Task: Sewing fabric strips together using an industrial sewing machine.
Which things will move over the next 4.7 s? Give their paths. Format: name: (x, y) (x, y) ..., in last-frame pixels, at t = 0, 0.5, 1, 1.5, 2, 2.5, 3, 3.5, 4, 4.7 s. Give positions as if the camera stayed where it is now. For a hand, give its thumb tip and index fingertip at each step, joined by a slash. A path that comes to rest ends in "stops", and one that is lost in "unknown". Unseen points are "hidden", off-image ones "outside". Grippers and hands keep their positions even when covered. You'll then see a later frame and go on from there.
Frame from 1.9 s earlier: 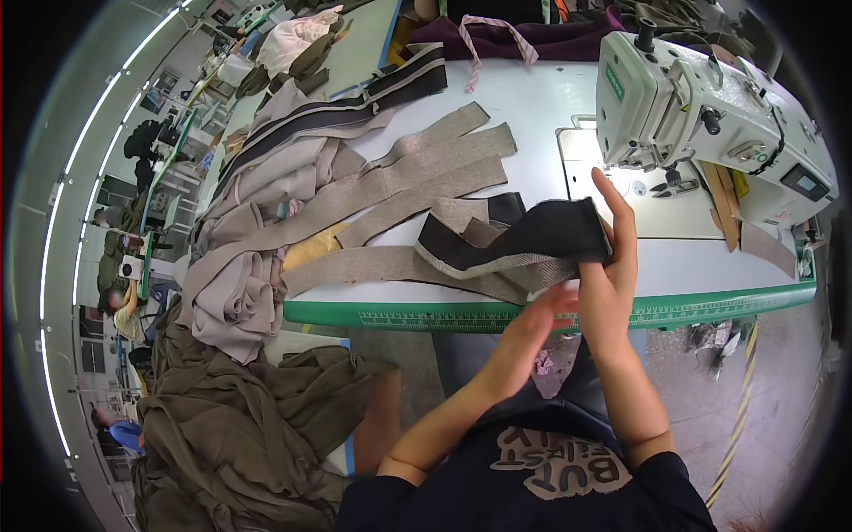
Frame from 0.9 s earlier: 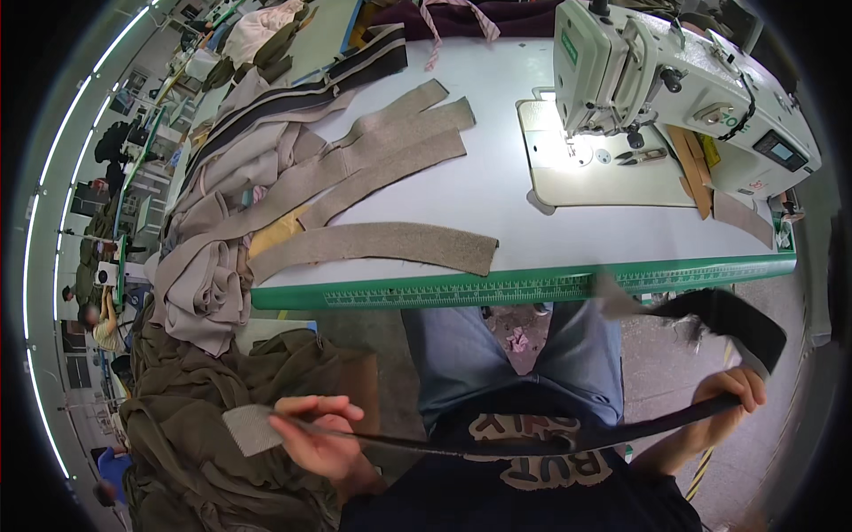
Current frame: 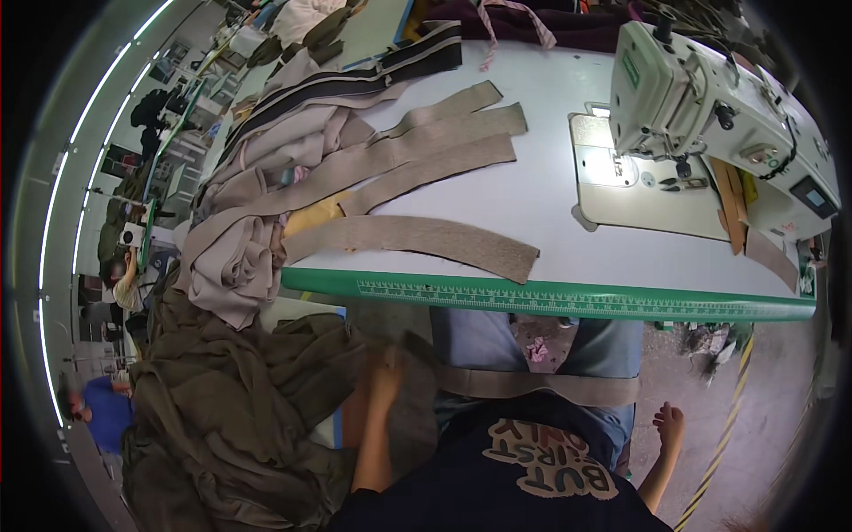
medium grey fabric strip: (415, 235) (415, 235) (404, 230) (401, 247) (527, 372) (548, 263) (544, 255) (544, 242) (591, 243) (591, 243)
short black and grey fabric strip: (772, 258) (772, 258) (772, 258) (772, 258) (772, 258) (772, 258) (783, 259) (808, 273) (660, 347) (610, 244)
left hand: (392, 357)/(390, 355) (417, 196)/(415, 191) (473, 242)/(473, 218) (413, 266)/(450, 250) (487, 423)/(499, 413) (407, 257)/(400, 241) (583, 299)/(597, 257) (577, 276)/(592, 254) (625, 367)/(637, 334) (521, 242)/(510, 248)
right hand: (672, 396)/(663, 399) (590, 292)/(592, 290) (519, 251)/(534, 244) (503, 288)/(507, 300) (583, 257)/(540, 269) (659, 245)/(660, 237) (752, 255)/(759, 249) (813, 289)/(818, 289) (636, 364)/(652, 346) (652, 251)/(665, 243)

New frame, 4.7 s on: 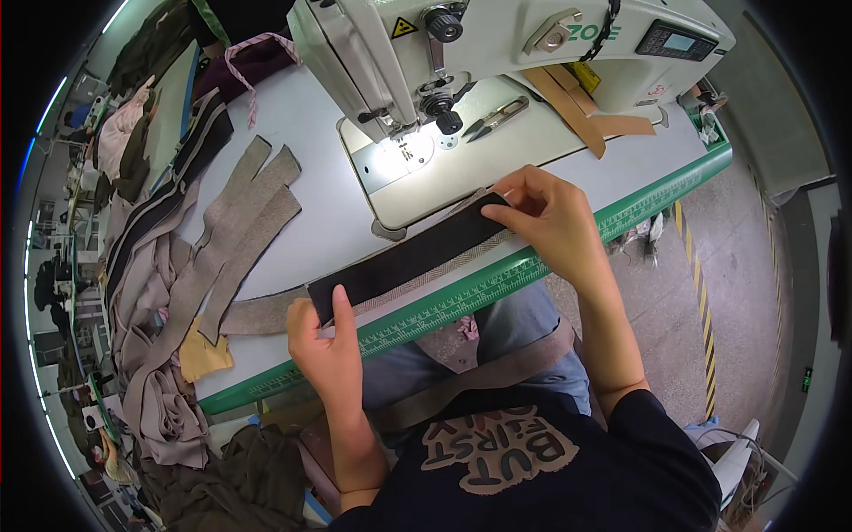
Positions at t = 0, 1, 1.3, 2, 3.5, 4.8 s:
medium grey fabric strip: (373, 305) (364, 307) (321, 293) (268, 282) (296, 296) (294, 304)
short black and grey fabric strip: (410, 258) (395, 264) (334, 267) (319, 272) (324, 295) (309, 290)
left hand: (340, 291)/(336, 302) (327, 305)/(304, 303) (260, 300)/(243, 304) (366, 261)/(369, 254) (384, 319)/(389, 326) (397, 322)/(390, 322)
right hand: (484, 217)/(498, 198) (472, 236)/(495, 220) (417, 251)/(435, 234) (394, 270)/(398, 258) (424, 313)/(427, 309) (431, 319)/(438, 307)

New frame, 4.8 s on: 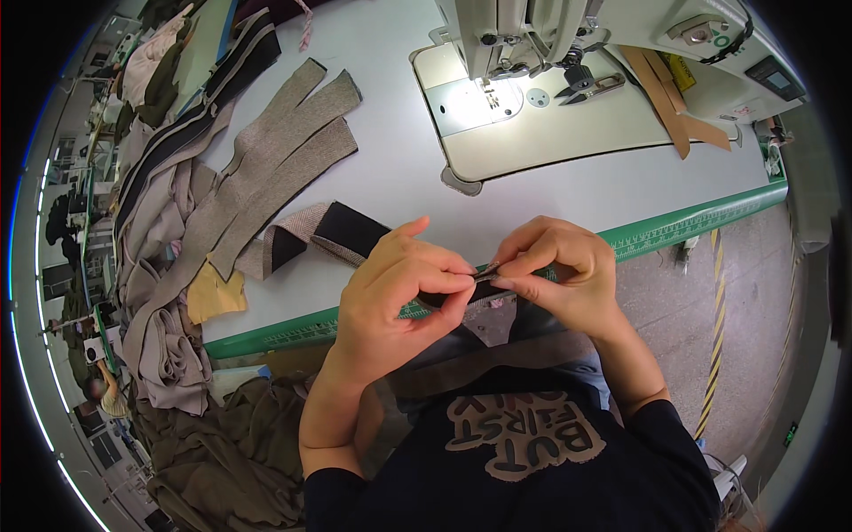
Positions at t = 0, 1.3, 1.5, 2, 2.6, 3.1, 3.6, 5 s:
medium grey fabric strip: (339, 250) (339, 252) (337, 252) (342, 258) (345, 263) (337, 259) (321, 247) (308, 195)
short black and grey fabric strip: (373, 237) (372, 240) (370, 239) (384, 256) (398, 278) (363, 243) (447, 246) (345, 175)
left hand: (458, 287)/(457, 287) (465, 299)/(459, 282) (464, 300)/(460, 284) (465, 311)/(464, 317) (468, 321)/(464, 336) (465, 280)/(463, 270) (448, 217)/(442, 211) (466, 145)/(478, 130)
right hand: (497, 290)/(510, 278) (499, 285)/(509, 274) (502, 285)/(509, 276) (503, 309)/(516, 306) (508, 314)/(519, 311) (488, 283)/(503, 270) (488, 246)/(500, 226) (522, 170)/(520, 161)

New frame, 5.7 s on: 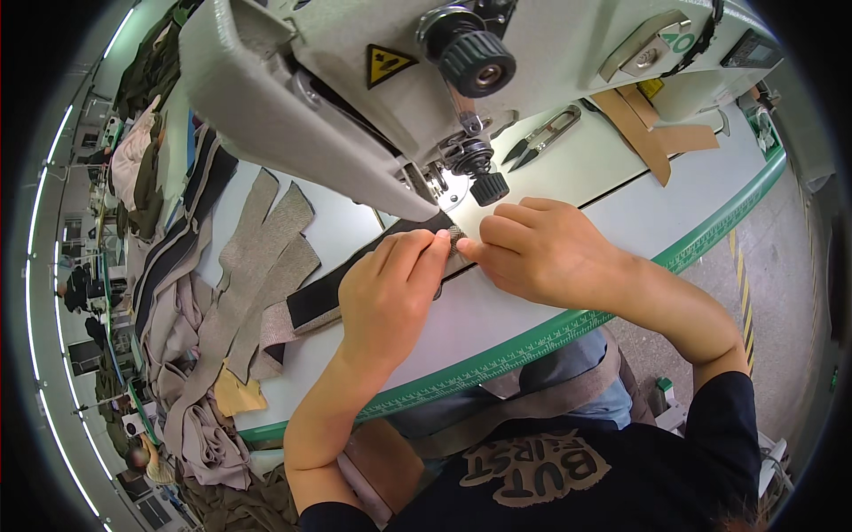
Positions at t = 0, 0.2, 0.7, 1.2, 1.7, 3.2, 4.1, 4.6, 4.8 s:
short black and grey fabric strip: (349, 273) (353, 270) (356, 269) (345, 277) (336, 272) (341, 269) (321, 280) stops
right hand: (479, 250)/(494, 256) (478, 252)/(496, 257) (480, 253)/(489, 254) (492, 245)/(463, 231) (498, 241)/(463, 223) (507, 257)/(471, 248) (500, 263)/(472, 248) (500, 253)/(474, 238) (500, 251)/(474, 236)

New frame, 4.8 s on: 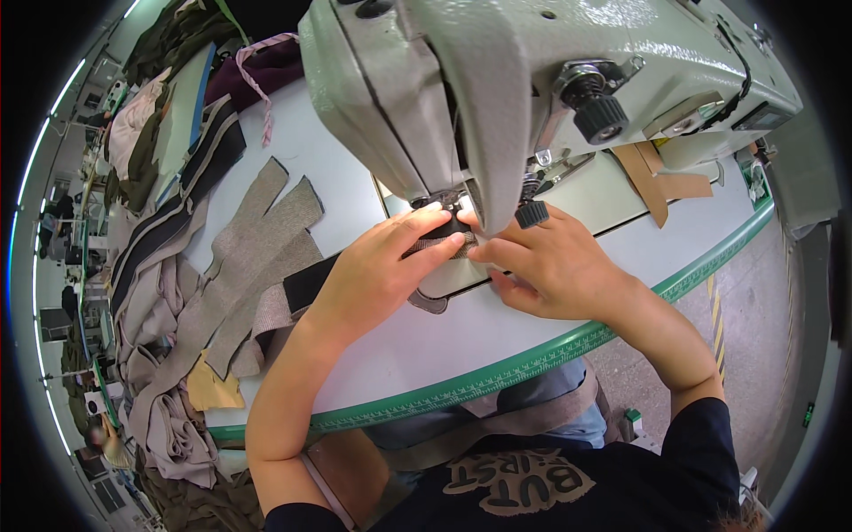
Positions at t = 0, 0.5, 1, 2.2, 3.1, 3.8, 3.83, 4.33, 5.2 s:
right hand: (503, 273)/(483, 256) (505, 272)/(482, 256) (503, 270)/(483, 253) (508, 185)/(507, 198) (486, 238)/(481, 223) (501, 250)/(472, 239) (501, 251)/(472, 240) (493, 250)/(473, 241) (488, 242)/(472, 231)

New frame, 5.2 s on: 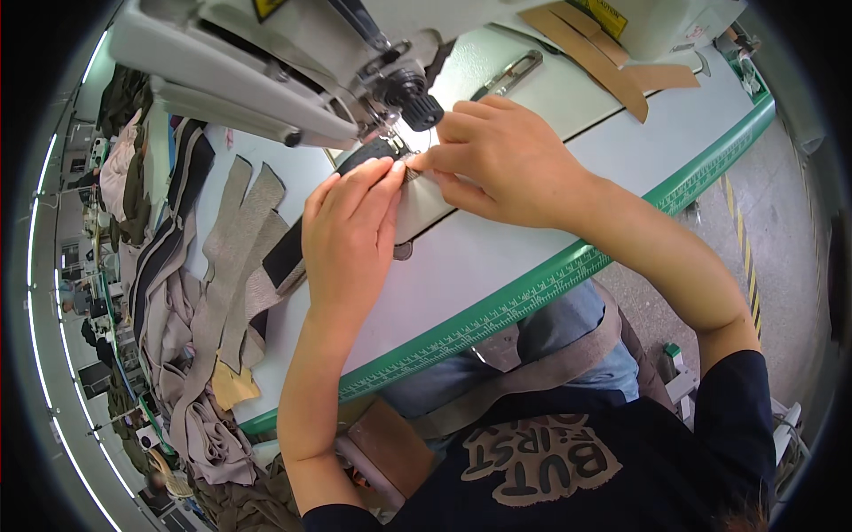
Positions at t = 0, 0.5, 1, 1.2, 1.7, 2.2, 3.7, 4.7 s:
medium grey fabric strip: (284, 285) (282, 285) (285, 284) (283, 286) (285, 285) (285, 281) (262, 312) (262, 312)
short black and grey fabric strip: (292, 250) (289, 253) (292, 253) (290, 251) (290, 246) (284, 257) (248, 299) (248, 299)
right hand: (447, 175)/(428, 168) (436, 171)/(427, 165) (436, 172)/(432, 167) (439, 170)/(435, 165) (442, 174)/(430, 169) (455, 163)/(438, 156) (419, 200)/(394, 199) (437, 173)/(398, 179)

